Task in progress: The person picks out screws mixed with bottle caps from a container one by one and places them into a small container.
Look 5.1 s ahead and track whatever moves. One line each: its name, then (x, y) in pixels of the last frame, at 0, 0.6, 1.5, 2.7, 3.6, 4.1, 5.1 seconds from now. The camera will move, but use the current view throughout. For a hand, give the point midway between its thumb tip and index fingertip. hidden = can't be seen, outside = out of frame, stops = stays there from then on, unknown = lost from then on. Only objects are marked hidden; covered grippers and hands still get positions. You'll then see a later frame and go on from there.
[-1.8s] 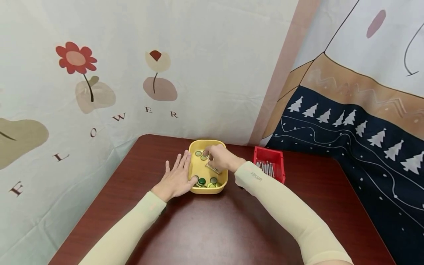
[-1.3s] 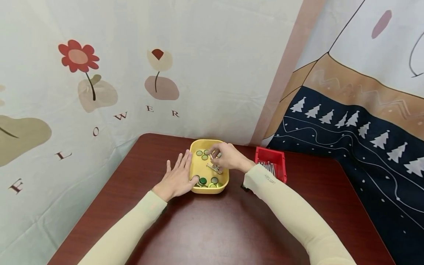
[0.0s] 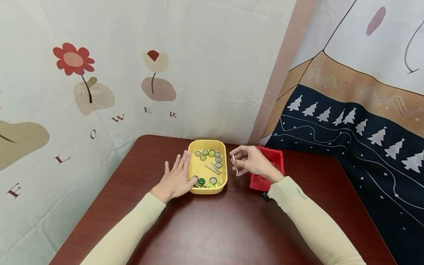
long silver screw: (235, 165) (245, 165) (257, 162) (257, 163) hidden hidden hidden
right hand: (225, 160) (235, 160) (249, 157) (251, 158) (251, 153) (233, 157) (204, 165)

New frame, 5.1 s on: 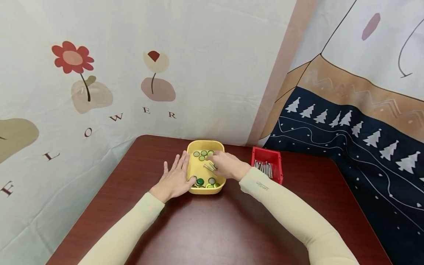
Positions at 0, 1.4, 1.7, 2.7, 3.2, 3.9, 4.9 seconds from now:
long silver screw: (213, 166) hidden hidden (216, 162) (223, 158) (242, 158) (258, 160)
right hand: (203, 166) (202, 169) (203, 169) (206, 163) (215, 156) (234, 153) (251, 155)

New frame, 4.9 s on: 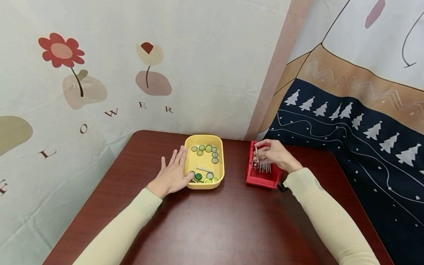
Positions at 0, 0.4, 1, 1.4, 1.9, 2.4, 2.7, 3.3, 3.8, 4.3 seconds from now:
right hand: (249, 150) (250, 151) (248, 151) (248, 151) (249, 146) (239, 147) (229, 151) (212, 160) (200, 162) (191, 165)

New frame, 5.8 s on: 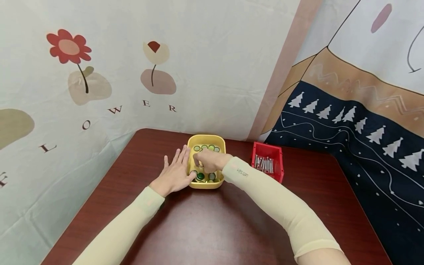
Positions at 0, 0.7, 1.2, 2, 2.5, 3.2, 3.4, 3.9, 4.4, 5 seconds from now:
long silver screw: (201, 167) (206, 163) (214, 163) (229, 164) (240, 163) (252, 161) (255, 160) stops
right hand: (195, 168) (199, 164) (204, 162) (218, 162) (229, 161) (243, 157) (247, 155) (252, 154) stops

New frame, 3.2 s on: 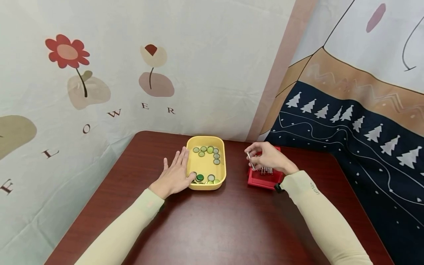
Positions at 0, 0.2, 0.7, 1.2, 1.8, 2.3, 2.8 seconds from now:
right hand: (242, 157) (246, 156) (251, 154) stops

